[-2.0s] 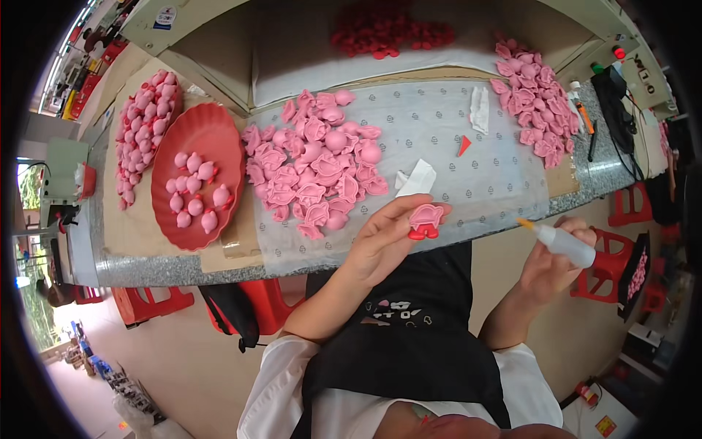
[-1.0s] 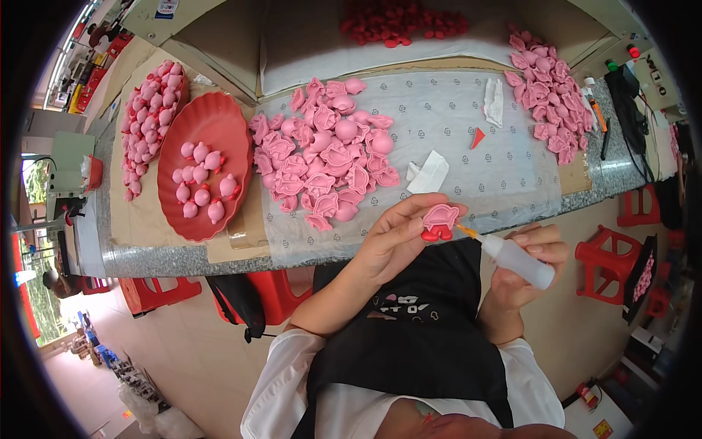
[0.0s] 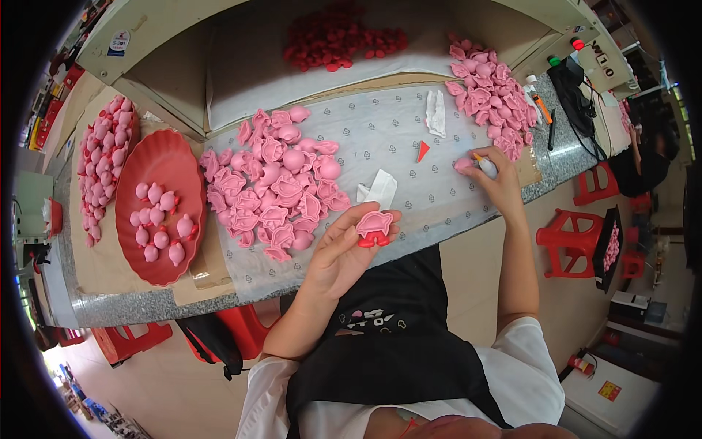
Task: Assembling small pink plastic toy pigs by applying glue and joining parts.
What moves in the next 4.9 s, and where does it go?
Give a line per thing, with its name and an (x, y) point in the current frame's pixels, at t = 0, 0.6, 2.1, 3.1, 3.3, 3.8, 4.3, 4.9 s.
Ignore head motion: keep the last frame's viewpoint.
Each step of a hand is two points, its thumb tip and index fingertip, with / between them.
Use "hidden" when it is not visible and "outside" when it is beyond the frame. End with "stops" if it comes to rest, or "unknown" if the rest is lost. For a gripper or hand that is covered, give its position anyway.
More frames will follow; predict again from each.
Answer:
clear glue bottle with orange nozzle: (487, 167) (443, 247) (415, 241) (432, 274) (433, 278) (426, 268) (435, 259) (417, 204)
pink toy pig body with red feet: (374, 227) (393, 234) (391, 250) (395, 262) (396, 264) (386, 261) (387, 250) (340, 227)
pink plastic pig half shell: (463, 165) (404, 235) (389, 244) (401, 263) (401, 265) (389, 264) (390, 252) (338, 224)
left hand: (350, 232)/(373, 203) (380, 239)/(389, 199) (388, 264)/(399, 233) (398, 275)/(395, 258) (397, 276)/(395, 260) (367, 269)/(370, 254) (368, 260)/(372, 245) (323, 232)/(348, 212)
right hand: (471, 170)/(474, 155) (405, 253)/(409, 220) (404, 242)/(385, 239) (392, 276)/(406, 248) (392, 281)/(406, 252) (378, 281)/(393, 249) (395, 266)/(406, 251) (391, 202)/(396, 182)

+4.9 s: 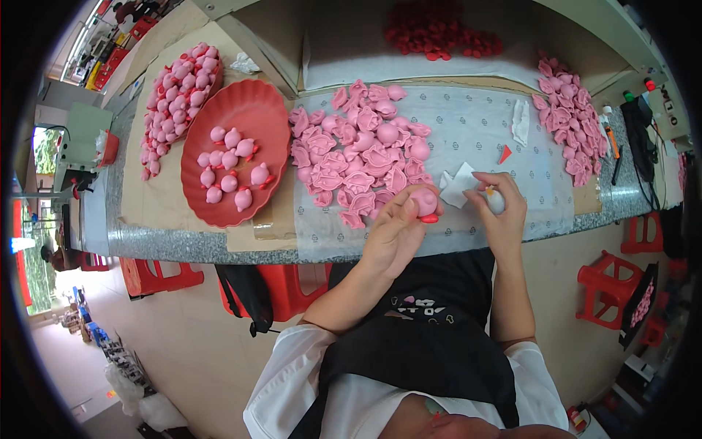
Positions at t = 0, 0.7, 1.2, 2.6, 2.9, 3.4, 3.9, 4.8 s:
clear glue bottle with orange nozzle: (495, 201) (477, 220) (503, 255) (493, 216) (522, 210) (507, 241) (497, 230) (499, 260)
pink toy pig body with red feet: (424, 204) (439, 225) (449, 225) (445, 231) (439, 212) (463, 227) (464, 236) (464, 246)
pink plastic pig half shell: (423, 201) (440, 215) (452, 224) (448, 231) (442, 212) (465, 229) (466, 237) (467, 249)
white tissue: (460, 185) (439, 208) (470, 220) (465, 200) (485, 177) stops
left hand: (410, 204)/(432, 192) (422, 214)/(445, 197) (463, 234)/(454, 207) (447, 229)/(445, 209) (452, 235)/(439, 197) (463, 245)/(456, 219) (460, 253)/(459, 239) (466, 262)/(464, 248)
right hand: (471, 194)/(479, 176) (439, 223)/(446, 209) (470, 236)/(483, 220) (462, 203)/(470, 201) (497, 201)/(509, 184) (466, 244)/(478, 231) (480, 244)/(484, 234) (462, 261)/(473, 240)

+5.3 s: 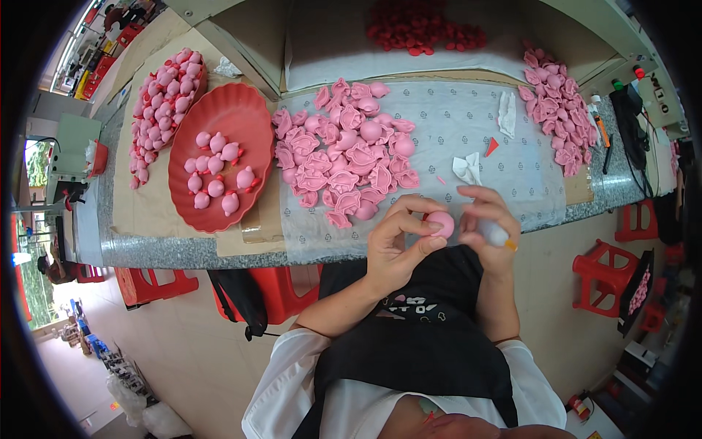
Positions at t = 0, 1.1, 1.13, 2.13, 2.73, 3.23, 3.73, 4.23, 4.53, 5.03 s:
clear glue bottle with orange nozzle: (495, 233) (470, 251) (471, 248) (482, 243) (486, 221) (483, 214) (503, 221) (471, 149) (462, 66) (487, 70)
pink toy pig body with red feet: (439, 224) (428, 222) (427, 221) (446, 233) (441, 219) (449, 224) (398, 196) (238, 142) (255, 142) (255, 148)
pink plastic pig half shell: (441, 224) hidden hidden (446, 236) (442, 215) (449, 218) (396, 189) (237, 141) (254, 141) (254, 147)
white tissue: (467, 168) (432, 209) (432, 209) (467, 166) stops
left hand: (444, 244)/(434, 235) (438, 239)/(428, 212) (439, 239)/(430, 212) (442, 242)/(434, 233) (429, 206)/(447, 186) (439, 207)/(456, 187) (377, 188)/(399, 158) (243, 146)/(235, 131) (259, 146)/(249, 127) (413, 131)/(406, 116)
right hand: (458, 237)/(466, 212) (446, 235)/(437, 223) (447, 236)/(439, 224) (438, 252)/(451, 221) (453, 235)/(457, 196) (463, 221)/(447, 205) (493, 215)/(496, 196) (458, 146)/(458, 131) (450, 70)/(453, 59) (468, 70)/(474, 65)

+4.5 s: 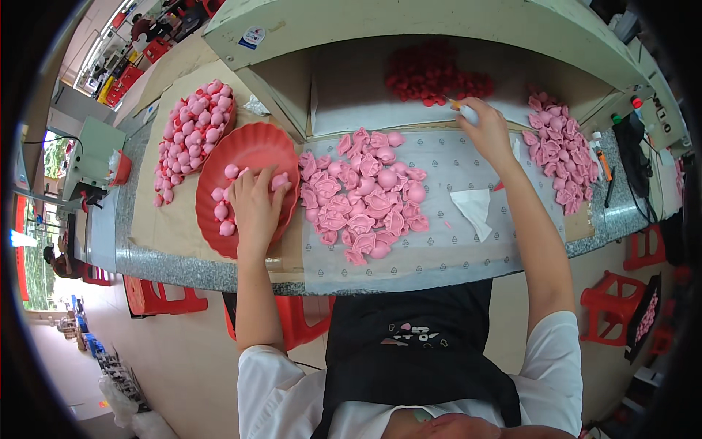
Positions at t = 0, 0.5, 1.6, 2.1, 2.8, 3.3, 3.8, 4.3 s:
clear glue bottle with orange nozzle: (468, 114) (490, 117) (484, 266) (482, 264) (542, 249) (532, 223) (493, 237) (484, 252)
red plastic feet piece: hidden (475, 114) (461, 251) (455, 254) (527, 229) (520, 210) (467, 226) (457, 236)
pink plastic pig half shell: hidden hidden (447, 249) (443, 251) (508, 207) (520, 172) stops
pink plastic pig half shell: hidden hidden hidden hidden hidden hidden (435, 213) (434, 235)
left hand: (284, 185)/(275, 167) (423, 177)/(417, 163) (446, 258)/(450, 240) (440, 257)/(444, 243) (506, 210)/(507, 196) (422, 189)/(423, 179) (438, 218)/(435, 198) (439, 239)/(438, 216)
right hand: (458, 118)/(460, 108) (473, 118)/(479, 113) (459, 258)/(466, 242) (453, 263)/(458, 242) (520, 233)/(526, 223) (519, 216)/(523, 205) (464, 231)/(468, 213) (456, 245)/(463, 226)

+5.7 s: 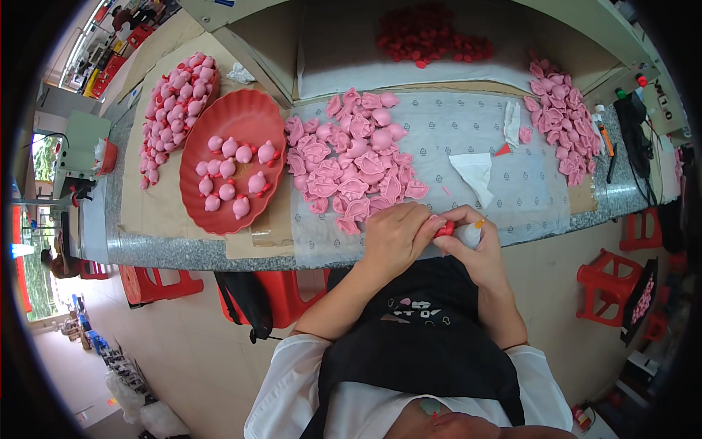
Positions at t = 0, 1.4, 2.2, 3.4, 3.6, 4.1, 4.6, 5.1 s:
clear glue bottle with orange nozzle: (469, 235) (509, 231) (494, 280) (489, 282) (488, 280) (494, 275) (494, 277) (507, 270)
red plastic feet piece: (444, 228) (436, 231) (437, 242) (439, 245) (440, 245) (442, 245) stops
pink plastic pig half shell: (432, 224) (436, 214) (444, 227) (447, 230) stops
left hand: (440, 218)/(423, 224) (414, 222)/(437, 194) (421, 225)/(452, 210) (426, 230)/(456, 214) (426, 231)/(456, 215) (427, 232)/(454, 216) stops
right hand: (440, 238)/(440, 223) (505, 243)/(508, 214) (462, 296)/(507, 271) (458, 296)/(501, 274) (455, 296)/(501, 273) (461, 287)/(505, 267) (463, 288)/(506, 266) (476, 275)/(517, 259)

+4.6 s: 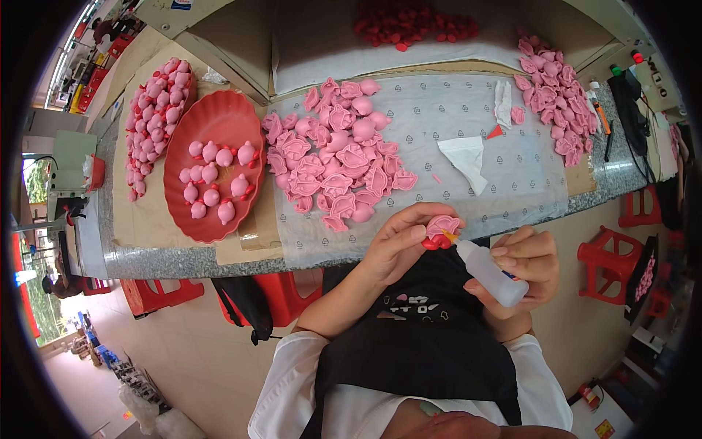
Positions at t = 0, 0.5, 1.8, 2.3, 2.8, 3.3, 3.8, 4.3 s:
clear glue bottle with orange nozzle: (491, 274) (505, 266) (499, 271) (503, 268) (509, 264) (499, 277) (494, 276) hidden
pink plastic pig half shell: (442, 226) (441, 225) (436, 217) (432, 215) (432, 215) (433, 214) (436, 216) hidden
left hand: (421, 230)/(448, 211) (420, 231)/(447, 206) (418, 231)/(438, 196) (411, 223)/(435, 193) (409, 221)/(434, 191) (410, 222)/(438, 196) (414, 222)/(440, 194) unknown
right hand: (458, 286)/(504, 262) (472, 272)/(516, 254) (465, 279)/(510, 261) (467, 278)/(515, 256) (474, 277)/(521, 254) (468, 292)/(512, 264) (460, 292)/(505, 265) unknown

